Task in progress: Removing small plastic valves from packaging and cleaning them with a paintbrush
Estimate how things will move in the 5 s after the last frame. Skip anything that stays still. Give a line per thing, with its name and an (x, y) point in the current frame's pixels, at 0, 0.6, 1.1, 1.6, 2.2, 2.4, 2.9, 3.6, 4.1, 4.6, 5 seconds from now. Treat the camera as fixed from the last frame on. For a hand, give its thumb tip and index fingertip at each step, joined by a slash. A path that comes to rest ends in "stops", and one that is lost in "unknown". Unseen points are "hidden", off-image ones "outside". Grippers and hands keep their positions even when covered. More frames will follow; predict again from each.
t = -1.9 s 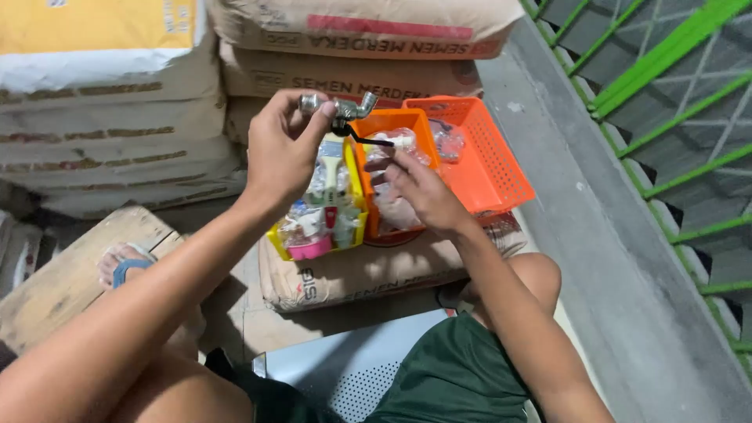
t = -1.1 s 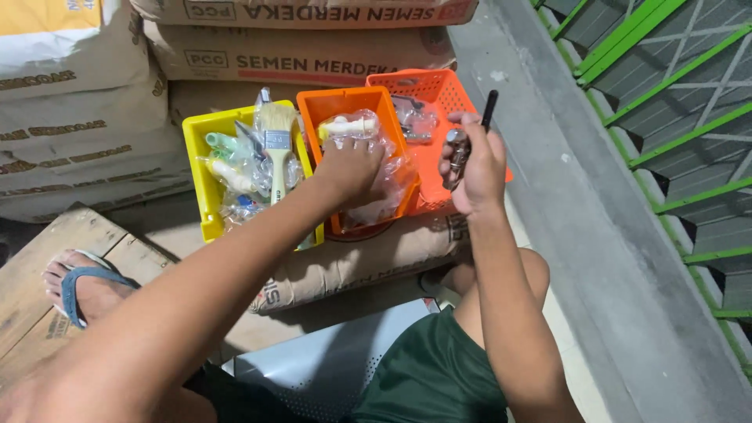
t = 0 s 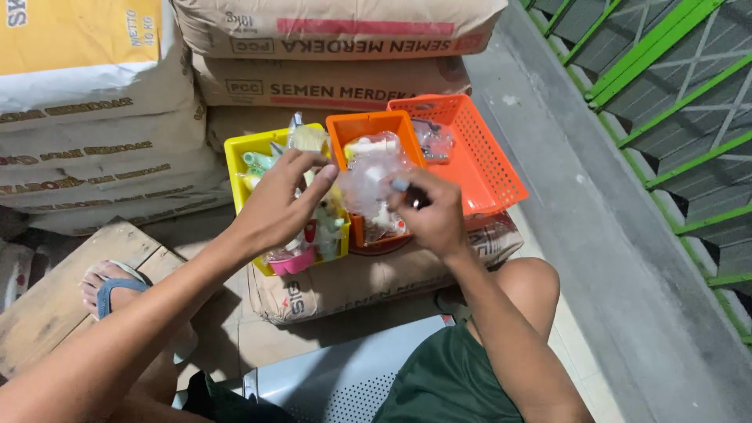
metal faucet with black lever: (411, 195) (397, 203) (393, 215) (403, 181) (383, 173) (384, 169) (386, 169) (370, 182) (380, 186) (368, 181) (365, 175)
clear plastic bag: (371, 182) (355, 170) (351, 147) (355, 130) (365, 164) (358, 163) (351, 156) (352, 196) (369, 208) (357, 187) (364, 193)
left hand: (335, 168)/(334, 166) (322, 164)/(315, 168) (335, 157)/(321, 158) (353, 186)/(346, 184) (376, 191)/(363, 187) (382, 189)/(374, 186) (374, 217)/(370, 198) (335, 166)/(342, 163) (354, 179)/(361, 166) (335, 146)/(349, 148) (355, 163)/(363, 153)
right hand: (382, 192)/(386, 183) (366, 208)/(366, 158) (380, 227)/(368, 194) (409, 158)/(394, 169) (390, 182)/(398, 145) (386, 172)/(391, 149) (378, 182)/(381, 170) (399, 172)/(395, 162) (409, 158)/(405, 159) (360, 213)/(391, 135) (382, 175)/(371, 154)

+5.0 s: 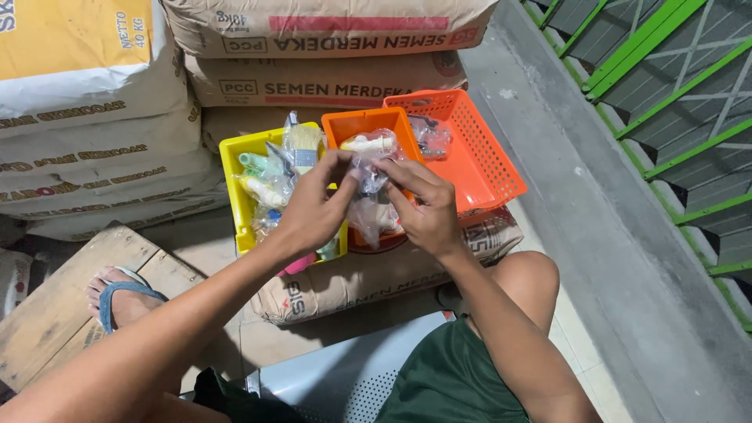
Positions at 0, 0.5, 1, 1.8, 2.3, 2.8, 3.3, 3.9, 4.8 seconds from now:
metal faucet with black lever: (369, 182) (364, 180) (365, 191) (385, 166) (380, 183) (362, 197) (367, 201) (362, 207) (382, 213)
clear plastic bag: (368, 200) (362, 200) (368, 214) (374, 166) (375, 194) (363, 205) (366, 216) (362, 219) (386, 220)
left hand: (359, 171)/(366, 161) (341, 153)/(353, 156) (353, 161)/(359, 166) (353, 175)/(343, 174) (353, 164)/(329, 164) (354, 155)/(371, 163) (348, 156)/(367, 160) (351, 182)/(363, 169) (370, 198)/(374, 183)
right hand: (386, 181)/(375, 162) (384, 177)/(381, 173) (384, 177)/(378, 181) (412, 157)/(420, 147) (403, 160)/(414, 141) (378, 191)/(381, 169) (391, 183)/(391, 179) (378, 186)/(376, 182) (394, 175)/(389, 171)

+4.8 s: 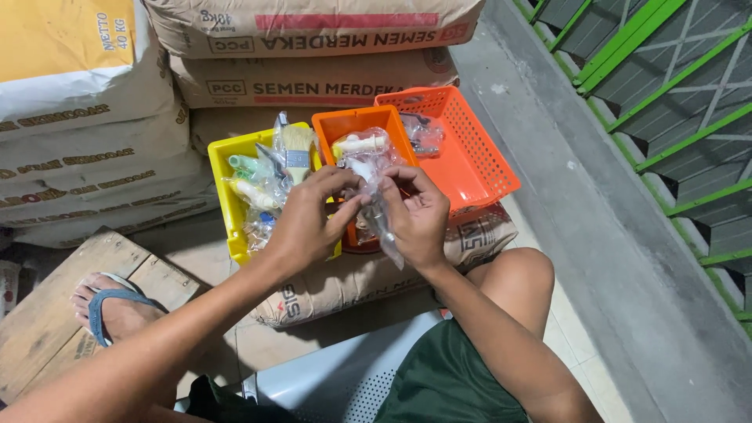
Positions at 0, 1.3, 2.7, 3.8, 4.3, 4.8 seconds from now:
metal faucet with black lever: (374, 214) (364, 198) (360, 210) (417, 132) (422, 126) (422, 126)
clear plastic bag: (378, 221) (366, 206) (364, 209) (415, 129) (423, 128) (423, 128)
white plastic faucet with yellow nozzle: (360, 145) (360, 145) (360, 145) (360, 145) (360, 145) (367, 128)
left hand: (361, 200)/(365, 184) (348, 182)/(352, 174) (351, 212)/(333, 197) (270, 163)/(280, 157) (368, 415)/(388, 413) outside
right hand: (385, 176)/(380, 172) (356, 206)/(365, 171) (348, 224)/(341, 186) (431, 131)/(431, 141) (376, 137)/(369, 120) (378, 142)/(373, 124)

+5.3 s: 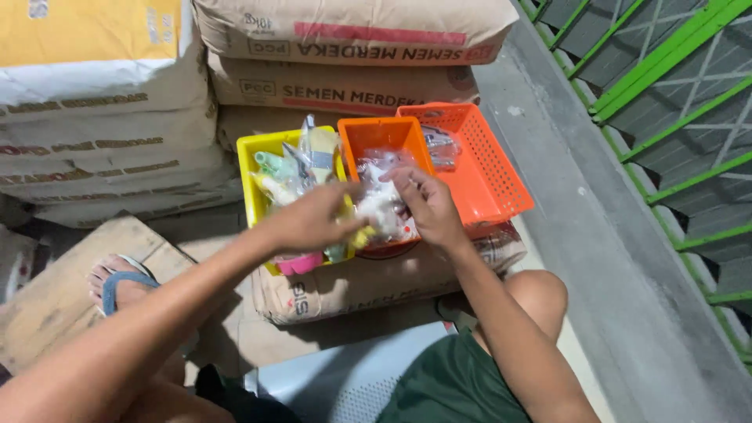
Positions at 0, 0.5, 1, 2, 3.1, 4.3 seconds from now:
white plastic faucet with yellow nozzle: (376, 209) (381, 187) (364, 201) (374, 203) (390, 201) (374, 217)
clear plastic bag with yellow tap handle: (378, 206) (385, 186) (382, 187) (377, 186) (391, 189) (381, 196)
left hand: (372, 217)/(366, 194) (362, 203)/(371, 191) (341, 213)/(354, 192) (357, 167)/(357, 163) (365, 158)/(369, 150) (376, 178)/(375, 175)
right hand: (399, 174)/(383, 175) (406, 169)/(404, 156) (422, 164)/(416, 159) (383, 191)/(377, 202) (400, 174)/(385, 188) (395, 195)/(394, 188)

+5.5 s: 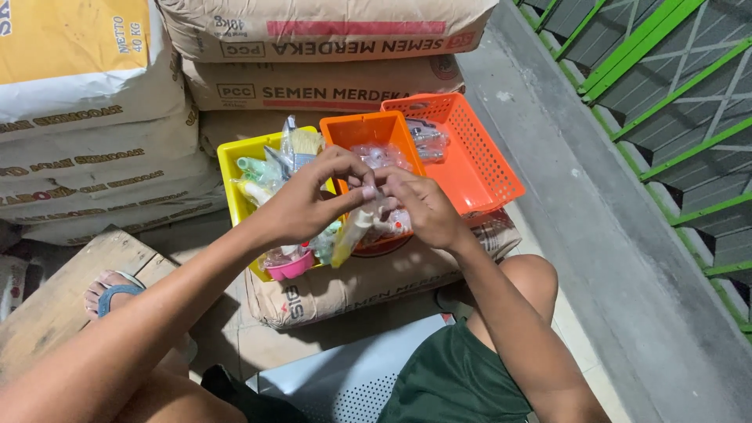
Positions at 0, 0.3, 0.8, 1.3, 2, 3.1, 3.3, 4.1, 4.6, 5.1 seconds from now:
white plastic faucet with yellow nozzle: (358, 223) (358, 223) (376, 184) (355, 160) (361, 159) (389, 146) (399, 142) (431, 123) (492, 101) (441, 128)
clear plastic bag with yellow tap handle: (358, 219) (363, 213) (405, 177) (377, 165) (368, 160) (361, 147) (370, 150) (367, 135) (376, 160) (396, 174)
left hand: (370, 189)/(371, 184) (382, 213)/(383, 207) (367, 152)/(363, 100) (325, 147)/(331, 162) (316, 149)/(329, 166) (350, 152)/(353, 142) (342, 161)/(344, 169) (334, 151)/(340, 179) (337, 167)/(333, 187) (369, 170)/(353, 171)
right hand: (386, 182)/(381, 215) (363, 219)/(376, 232) (399, 184)/(406, 157) (398, 177)/(407, 161) (387, 175)/(392, 154) (429, 157)/(429, 137) (439, 151)/(437, 132) (476, 128)/(473, 113) (533, 118)/(519, 107) (486, 129)/(475, 123)

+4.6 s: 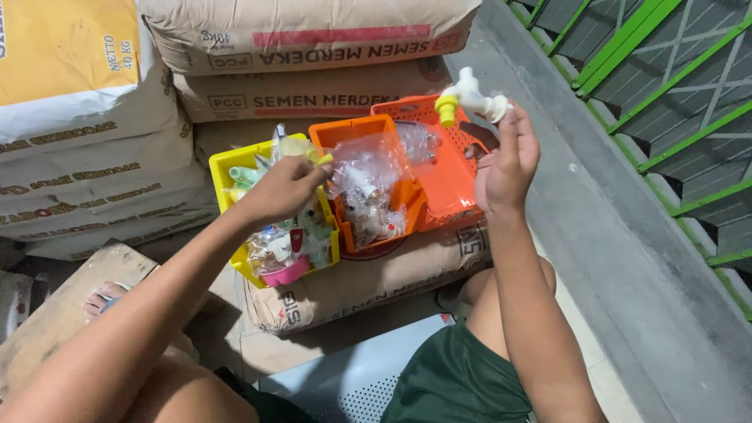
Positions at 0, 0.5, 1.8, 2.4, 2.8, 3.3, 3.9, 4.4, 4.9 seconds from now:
white plastic faucet with yellow nozzle: (472, 99) (425, 128) (238, 161) (241, 190) (271, 176) (300, 185) (302, 194) (298, 183) (308, 194)
clear plastic bag with yellow tap handle: (362, 162) (385, 175) (372, 182) stops
paintbrush with red-tipped handle: (295, 211) (295, 211) (295, 211) (287, 184) (378, 158) (386, 179) (382, 176) (402, 154) (382, 180)
left hand: (323, 171)/(322, 191) (358, 173)/(343, 174) (227, 158)/(245, 182) (242, 204)/(234, 193) (262, 187)/(265, 177) (304, 204)/(302, 191) (306, 213)/(294, 197) (306, 200)/(291, 184) (314, 215)/(302, 211)
right hand: (512, 114)/(499, 104) (469, 127)/(459, 122) (278, 230)/(260, 209) (291, 213)/(298, 209) (404, 155)/(396, 145) (423, 171)/(408, 163) (413, 173)/(400, 169) (450, 152)/(434, 146) (420, 172)/(404, 166)

